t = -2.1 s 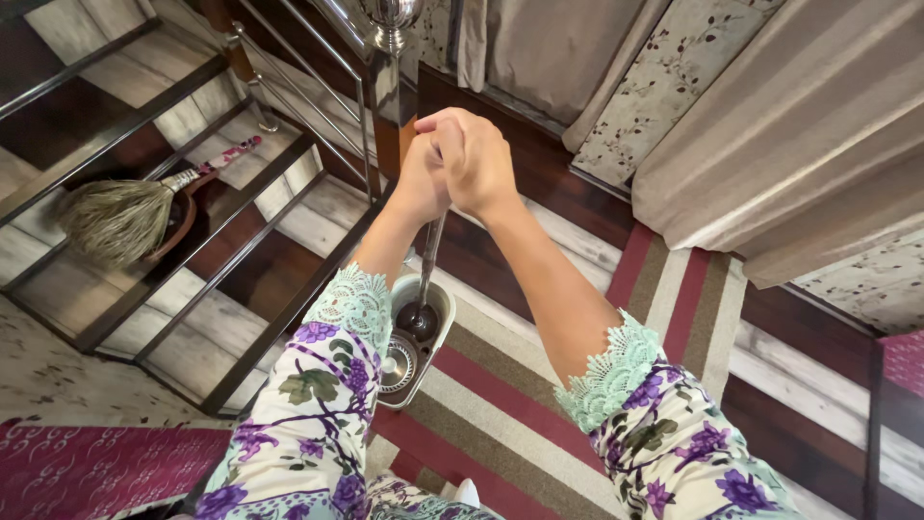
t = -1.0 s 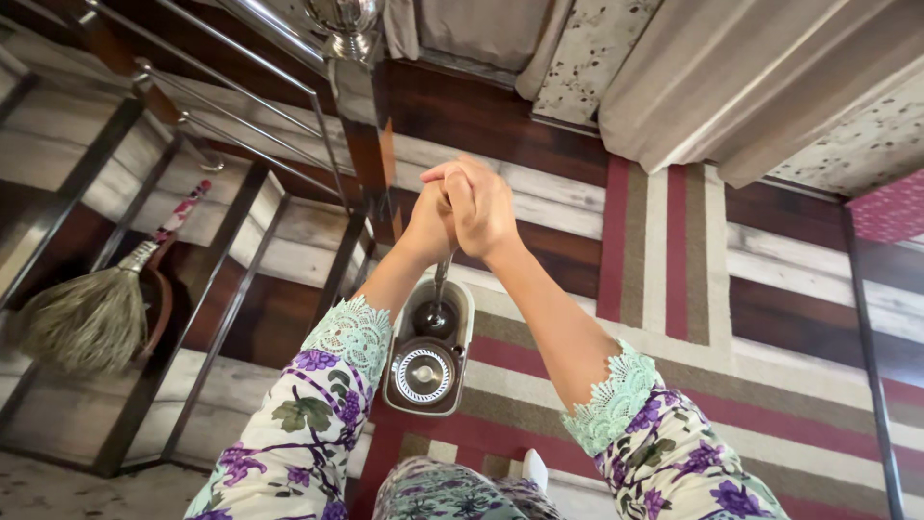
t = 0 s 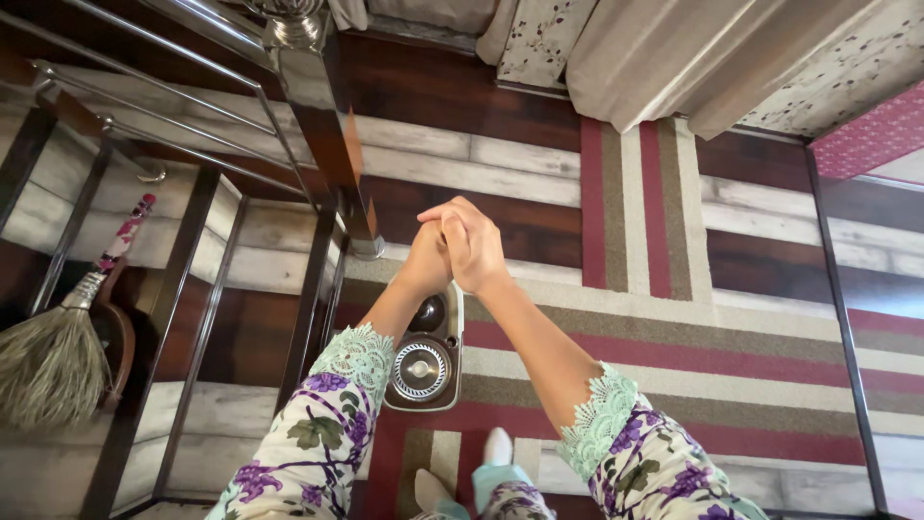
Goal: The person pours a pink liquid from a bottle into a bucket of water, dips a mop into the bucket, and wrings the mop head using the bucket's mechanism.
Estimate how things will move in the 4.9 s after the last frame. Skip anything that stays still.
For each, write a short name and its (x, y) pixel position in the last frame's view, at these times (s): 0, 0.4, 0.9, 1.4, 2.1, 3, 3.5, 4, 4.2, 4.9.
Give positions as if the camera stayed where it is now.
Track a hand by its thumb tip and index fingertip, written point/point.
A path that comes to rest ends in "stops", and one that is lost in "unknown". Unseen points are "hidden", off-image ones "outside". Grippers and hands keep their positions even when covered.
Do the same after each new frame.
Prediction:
spin mop with steel pole and brown grip: (433, 298) (436, 284) (452, 301) (433, 314) (437, 300) (423, 276) (420, 264) (416, 271) (423, 275) (430, 287)
left hand: (473, 242)/(473, 244) (472, 239)/(470, 241) (499, 243)/(501, 242) (469, 249)/(463, 243) (505, 200)/(491, 202) (505, 200)/(505, 165) (496, 212)/(490, 192) (485, 224)/(486, 200) (488, 236)/(489, 216) (479, 257)/(478, 235)
right hand: (452, 214)/(426, 219) (451, 205)/(429, 213) (480, 220)/(467, 220) (436, 227)/(431, 229) (443, 144)/(420, 141) (443, 144)/(437, 170) (440, 156)/(437, 178) (443, 179)/(440, 198) (451, 188)/(451, 210) (446, 218)/(434, 225)

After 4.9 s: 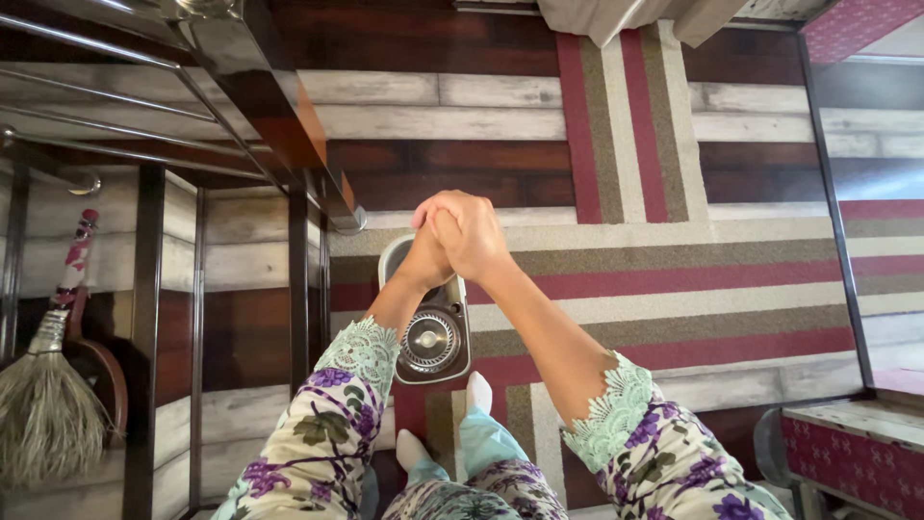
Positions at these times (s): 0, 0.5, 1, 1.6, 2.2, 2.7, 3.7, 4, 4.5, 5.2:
spin mop with steel pole and brown grip: (432, 286) (444, 314) (459, 343) (452, 398) (454, 370) (453, 337) (439, 309) (444, 297) (448, 286) (438, 294)
left hand: (478, 238)/(473, 212) (472, 264)/(472, 251) (502, 245)/(497, 223) (523, 235)/(523, 238) (538, 234)/(534, 234) (547, 193)/(552, 172) (520, 208)/(522, 184) (513, 209)/(514, 189) (494, 232)/(491, 199) (477, 248)/(473, 242)
right hand: (439, 213)/(425, 222) (460, 257)/(453, 250) (457, 253)/(445, 244) (414, 232)/(398, 236) (389, 211)/(402, 209) (408, 195)/(425, 179) (426, 194)/(419, 192) (437, 187)/(429, 185) (427, 198)/(421, 197) (417, 214)/(411, 214)

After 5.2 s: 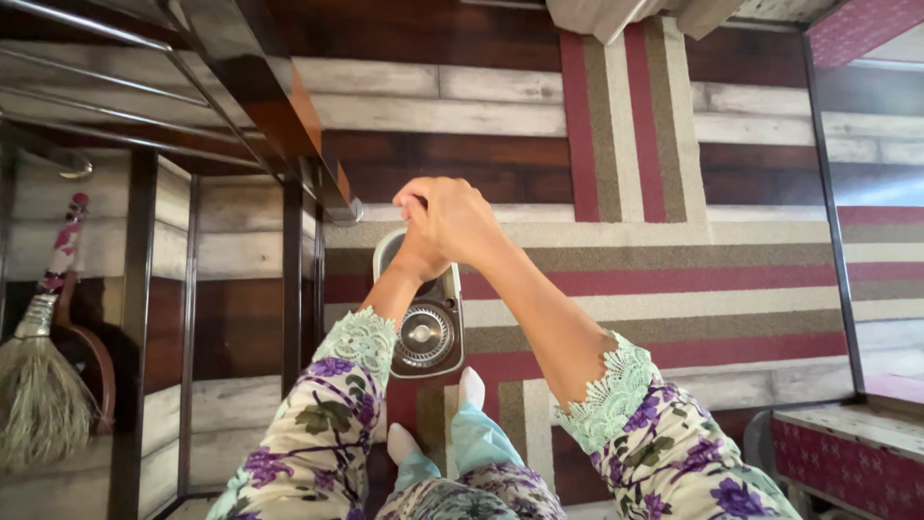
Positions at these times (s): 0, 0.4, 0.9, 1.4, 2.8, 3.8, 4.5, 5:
spin mop with steel pole and brown grip: (429, 283) (435, 294) (445, 302) (444, 276) (445, 229) (456, 207) (464, 195) (473, 210)
left hand: (470, 238)/(466, 232) (483, 260)/(486, 248) (463, 272)/(448, 256) (487, 209)/(457, 198) (450, 255)/(435, 228) (472, 212)/(449, 199) (496, 203)/(464, 190) (509, 223)/(475, 209)
right hand: (408, 201)/(402, 201) (438, 241)/(434, 243) (472, 267)/(452, 233) (433, 262)/(443, 210) (444, 208)/(446, 230) (446, 164)/(459, 169) (458, 217)/(455, 204) (472, 219)/(478, 214)

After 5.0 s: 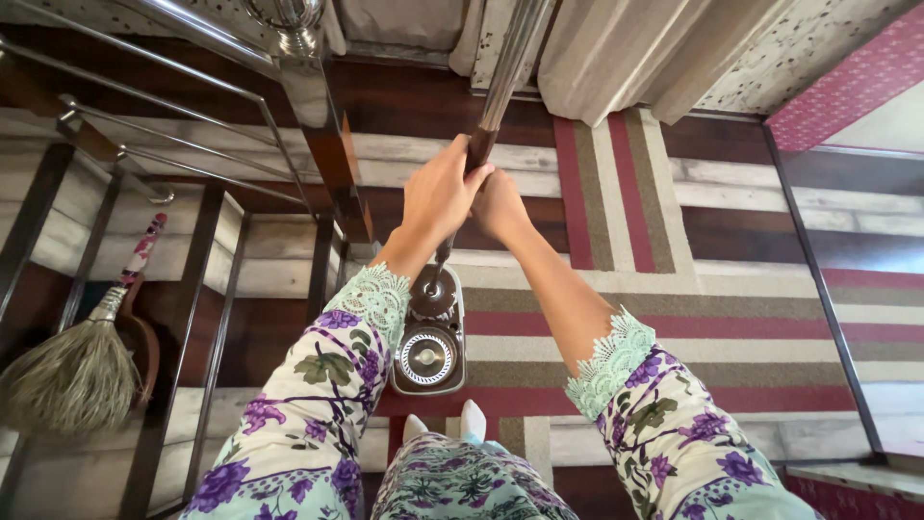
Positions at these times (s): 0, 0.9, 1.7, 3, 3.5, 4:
spin mop with steel pole and brown grip: (468, 176) (493, 212) (465, 293) (460, 285) (475, 283) (458, 276)
left hand: (488, 167)/(467, 160) (519, 211)/(494, 195) (491, 297)/(470, 279) (501, 281)/(485, 274) (512, 260)/(491, 283) (483, 263)/(479, 278)
right hand: (469, 195)/(473, 194) (485, 227)/(492, 221) (461, 294)/(462, 289) (442, 325)/(441, 294) (440, 321)/(443, 296) (472, 290)/(462, 239)

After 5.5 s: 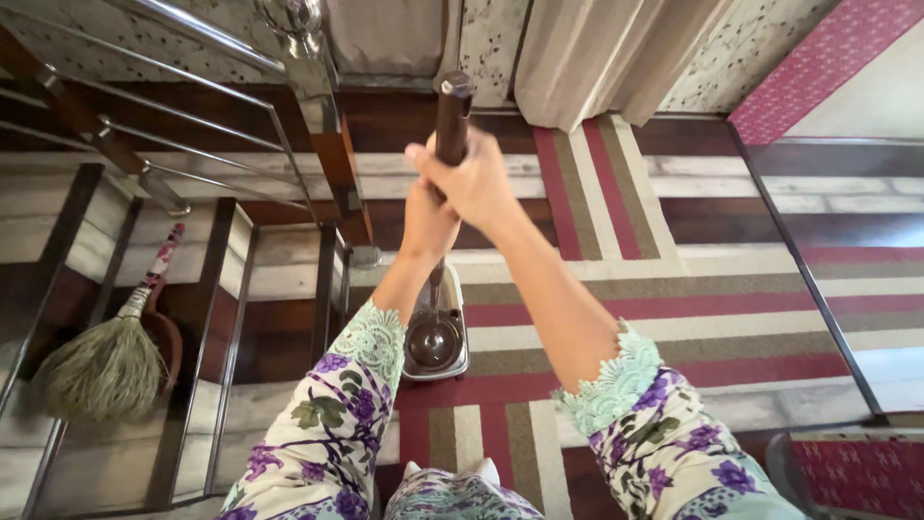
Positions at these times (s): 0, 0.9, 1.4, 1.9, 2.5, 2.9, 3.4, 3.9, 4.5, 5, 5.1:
spin mop with steel pole and brown grip: (440, 231) (439, 273) (435, 289) (442, 274) (442, 298) (455, 242) (450, 292) (455, 270) (462, 216) (446, 286) (449, 274)
left hand: (468, 188)/(464, 168) (466, 227)/(464, 208) (449, 226)/(452, 216) (469, 225)/(463, 190) (438, 238)/(454, 233) (476, 146)/(489, 132) (474, 245)/(477, 220) (445, 173)/(473, 172) (487, 145)/(479, 131) (463, 248)/(468, 221) (463, 226)/(462, 199)
right hand: (414, 152)/(433, 167) (410, 180)/(426, 198) (411, 212)/(426, 230) (415, 180)/(429, 198) (428, 243)/(425, 248) (428, 127)/(427, 149) (438, 226)/(438, 231) (443, 183)/(445, 195) (435, 54)/(452, 90) (430, 214)/(434, 226) (431, 189)/(435, 202)

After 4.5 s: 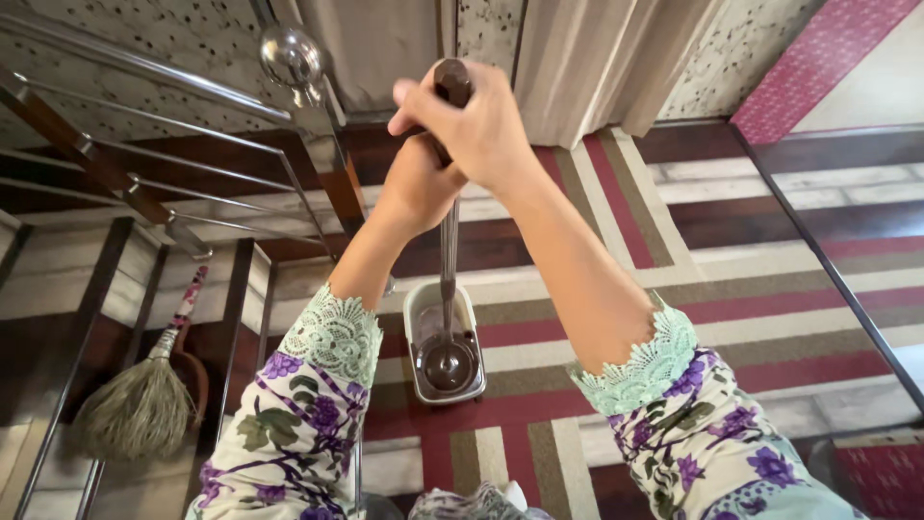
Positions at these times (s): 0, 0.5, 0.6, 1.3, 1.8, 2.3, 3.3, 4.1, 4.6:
spin mop with steel pole and brown grip: (450, 238) (447, 306) (448, 294) (444, 308) (448, 293) (447, 262) (450, 279) (458, 313) (459, 241)
left hand: (471, 171)/(464, 158) (462, 269)/(466, 242) (461, 248)/(459, 222) (434, 240)/(450, 239) (425, 197)/(446, 188) (466, 154)/(460, 121) (440, 203)/(458, 184) (471, 261)/(463, 231) (461, 125)/(469, 115)
right hand: (407, 97)/(427, 127) (425, 239)/(430, 250) (422, 215)/(428, 227) (419, 246)/(429, 252) (418, 188)/(422, 202) (408, 120)/(427, 131) (425, 182)/(437, 187) (438, 235)/(449, 249) (434, 95)/(438, 125)

